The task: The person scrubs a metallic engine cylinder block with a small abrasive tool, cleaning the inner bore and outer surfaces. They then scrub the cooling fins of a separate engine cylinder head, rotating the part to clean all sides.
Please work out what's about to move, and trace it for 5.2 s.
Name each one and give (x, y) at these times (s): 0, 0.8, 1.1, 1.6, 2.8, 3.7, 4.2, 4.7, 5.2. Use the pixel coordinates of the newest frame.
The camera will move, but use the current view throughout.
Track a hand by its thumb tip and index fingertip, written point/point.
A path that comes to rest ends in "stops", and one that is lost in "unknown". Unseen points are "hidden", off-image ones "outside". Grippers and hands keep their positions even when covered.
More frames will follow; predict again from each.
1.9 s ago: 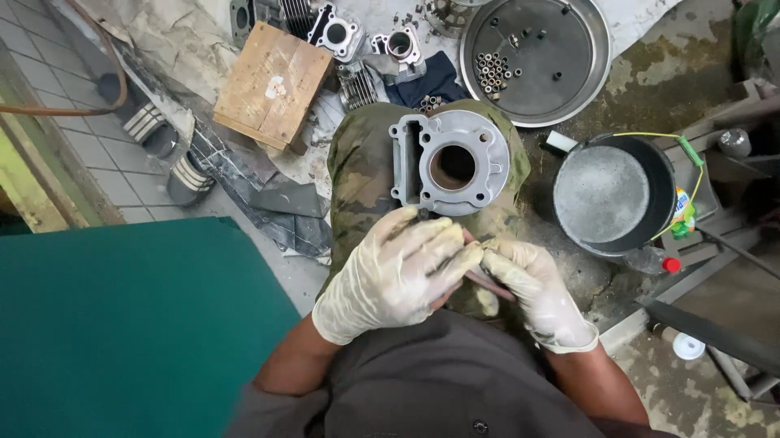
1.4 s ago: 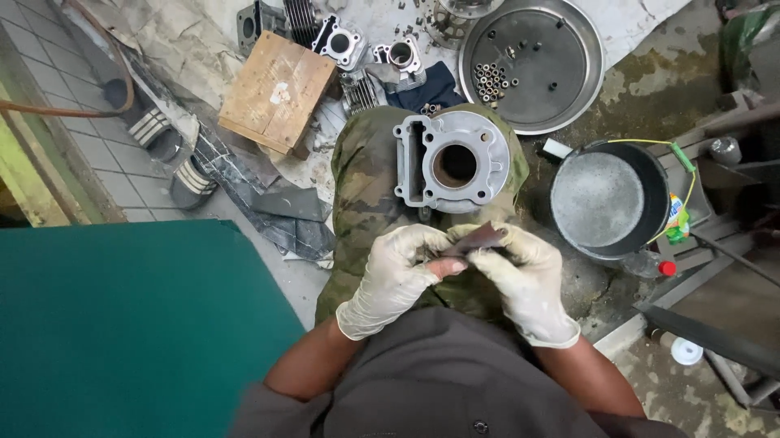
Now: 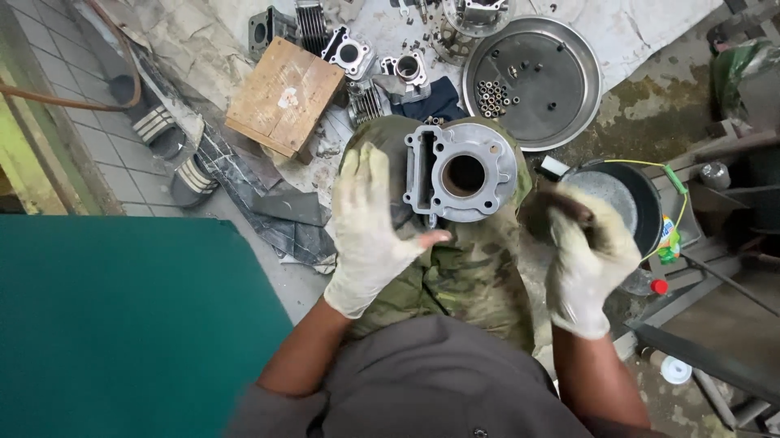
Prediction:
silver finned engine cylinder block: (459, 173) (506, 164) (507, 161) (523, 172) (500, 161) stops
folded reddish-brown sandpaper: (565, 204) (545, 176) (548, 172) (554, 184) (453, 172) (553, 194) (501, 192) (484, 210) (519, 162)
left hand: (454, 236)/(378, 152) (491, 223)/(455, 134) (500, 219)/(481, 86) (524, 217)/(492, 127) (532, 189)/(471, 130) (509, 197)/(463, 147) (509, 191)/(460, 136) (511, 181)/(458, 132) (491, 181)/(466, 135)
right hand: (543, 209)/(565, 195) (546, 190)/(553, 176) (545, 188)/(553, 172) (555, 191)/(564, 171) (452, 224)/(463, 157) (567, 183)/(557, 175) (494, 222)/(518, 166) (481, 262)/(494, 191) (517, 193)/(543, 138)

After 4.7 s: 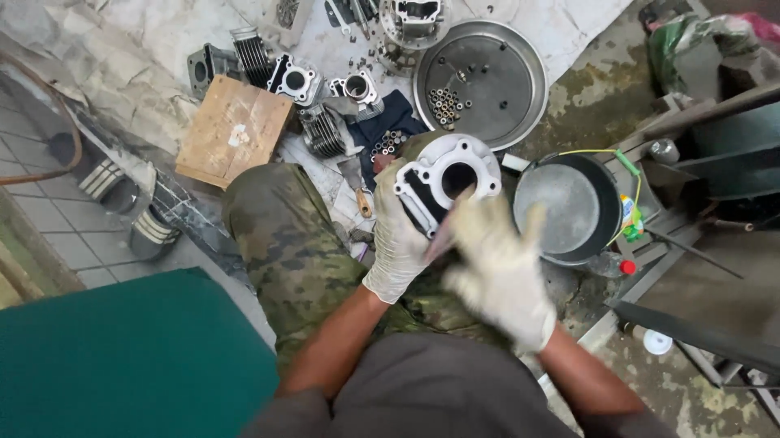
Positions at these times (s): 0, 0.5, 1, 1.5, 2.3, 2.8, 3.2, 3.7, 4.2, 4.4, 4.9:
folded reddish-brown sandpaper: (444, 231) (467, 184) (413, 207) (405, 226) (448, 248) (474, 207) (448, 232) (461, 225) (465, 182) (433, 188) (416, 235)
left hand: (461, 205)/(400, 166) (442, 207)/(408, 169) (468, 207)/(413, 167) (480, 215)/(413, 158) (446, 206)/(405, 168) (447, 205)/(405, 168) (447, 201)/(402, 164) (449, 198)/(402, 161) (460, 206)/(409, 168) (466, 213)/(409, 173) (460, 213)/(399, 169)
right hand: (450, 281)/(449, 213) (469, 216)/(485, 158) (413, 254)/(423, 176) (403, 246)/(410, 179) (473, 236)/(460, 222) (482, 226)/(482, 180) (462, 236)/(466, 203) (476, 229)/(474, 206) (469, 227)/(483, 164) (446, 208)/(457, 157) (431, 235)/(431, 218)

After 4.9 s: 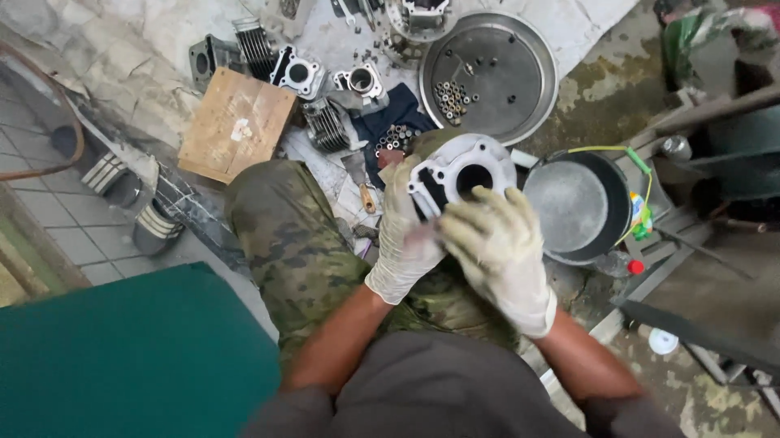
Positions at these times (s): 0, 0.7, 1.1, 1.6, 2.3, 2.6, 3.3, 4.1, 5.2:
silver finned engine cylinder block: (462, 183) (471, 182) (455, 192) (460, 197) (453, 198) (449, 197) (459, 202) (461, 202) (454, 188)
folded reddish-brown sandpaper: (420, 236) (420, 207) (504, 134) (438, 172) (460, 138) (450, 161) (469, 147) (468, 140) (491, 174)
left hand: (466, 214)/(404, 169) (472, 213)/(414, 169) (461, 216)/(407, 171) (473, 217)/(418, 176) (476, 211)/(417, 169) (461, 210)/(410, 170) (481, 224)/(421, 176) (477, 222)/(421, 177) (410, 166)/(421, 165)
right hand: (436, 236)/(436, 219) (441, 228)/(441, 211) (508, 181)/(502, 164) (466, 189)/(459, 173) (469, 174)/(458, 152) (468, 183)/(458, 161) (480, 181)/(460, 164) (487, 172)/(475, 156) (508, 197)/(499, 181)

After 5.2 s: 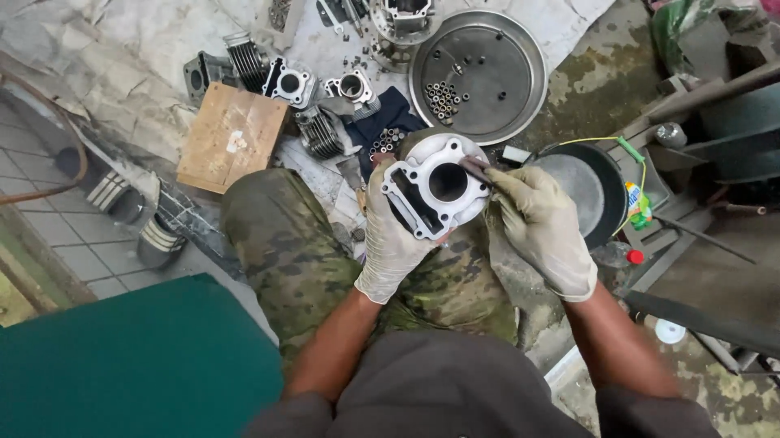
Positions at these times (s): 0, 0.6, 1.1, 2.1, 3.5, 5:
silver finned engine cylinder block: (436, 186) (440, 178) (443, 185) (442, 190) (410, 161) (385, 185)
folded reddish-brown sandpaper: (477, 170) (468, 188) (484, 160) (446, 204) (481, 179) (488, 182)
left hand: (390, 166)/(403, 166) (461, 216)/(384, 162) (461, 209)/(392, 164) (465, 206)/(394, 168) (399, 185)/(356, 159) (345, 202)/(400, 186)
right hand: (494, 192)/(485, 177) (479, 219)/(473, 202) (507, 191)/(504, 169) (475, 232)/(463, 212) (484, 197)/(486, 180) (482, 203)/(487, 181)

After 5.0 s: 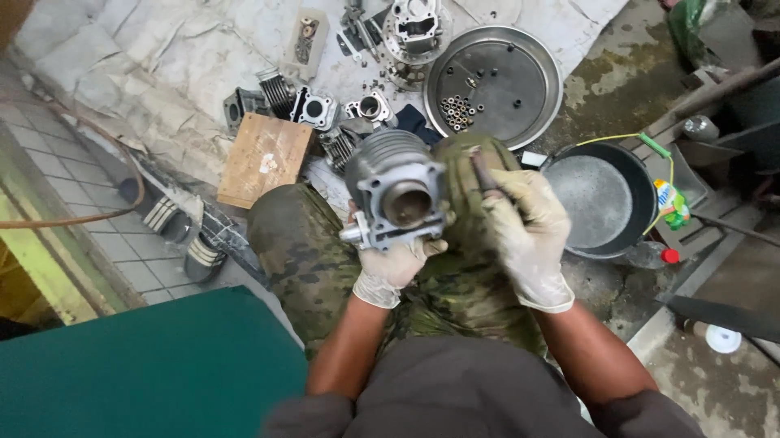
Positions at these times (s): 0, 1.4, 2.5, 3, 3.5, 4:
silver finned engine cylinder block: (396, 189) (358, 217) (443, 233) (434, 230) stops
folded reddish-brown sandpaper: (483, 173) (382, 159) (476, 210) (477, 213) (451, 222) (465, 215)
left hand: (360, 206)/(410, 188) (335, 264)/(336, 194) (417, 258)/(408, 223) (400, 229)/(423, 190) (390, 230)/(412, 191) (391, 232)/(412, 202)
right hand: (478, 192)/(482, 172) (394, 170)/(389, 161) (478, 212)/(480, 196) (478, 209)/(475, 203) (472, 213)/(465, 208) (480, 207)/(470, 206)

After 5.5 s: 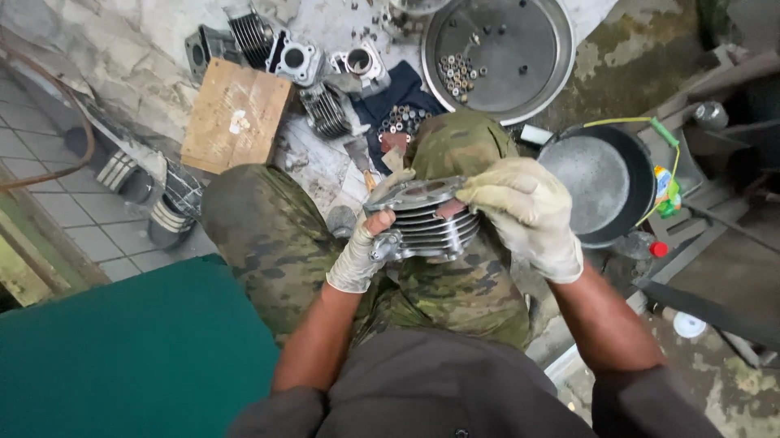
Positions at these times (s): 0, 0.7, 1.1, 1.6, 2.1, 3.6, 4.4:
silver finned engine cylinder block: (423, 219) (424, 221) (424, 215) (415, 212) (442, 216) (450, 221) (446, 213)
folded reddish-brown sandpaper: (451, 208) (459, 203) (469, 184) (514, 147) (460, 202) (458, 205) (508, 167)
left hand: (372, 220)/(390, 202) (372, 222)/(387, 210) (373, 222)/(388, 211) (374, 191)/(393, 178) (408, 193)/(415, 187) (439, 192)/(421, 174) (433, 182)/(427, 177)
right hand: (473, 200)/(466, 198) (477, 196)/(473, 193) (479, 182)/(474, 179) (514, 153)/(508, 145) (482, 206)/(481, 195) (506, 198)/(491, 196) (546, 168)/(516, 156)

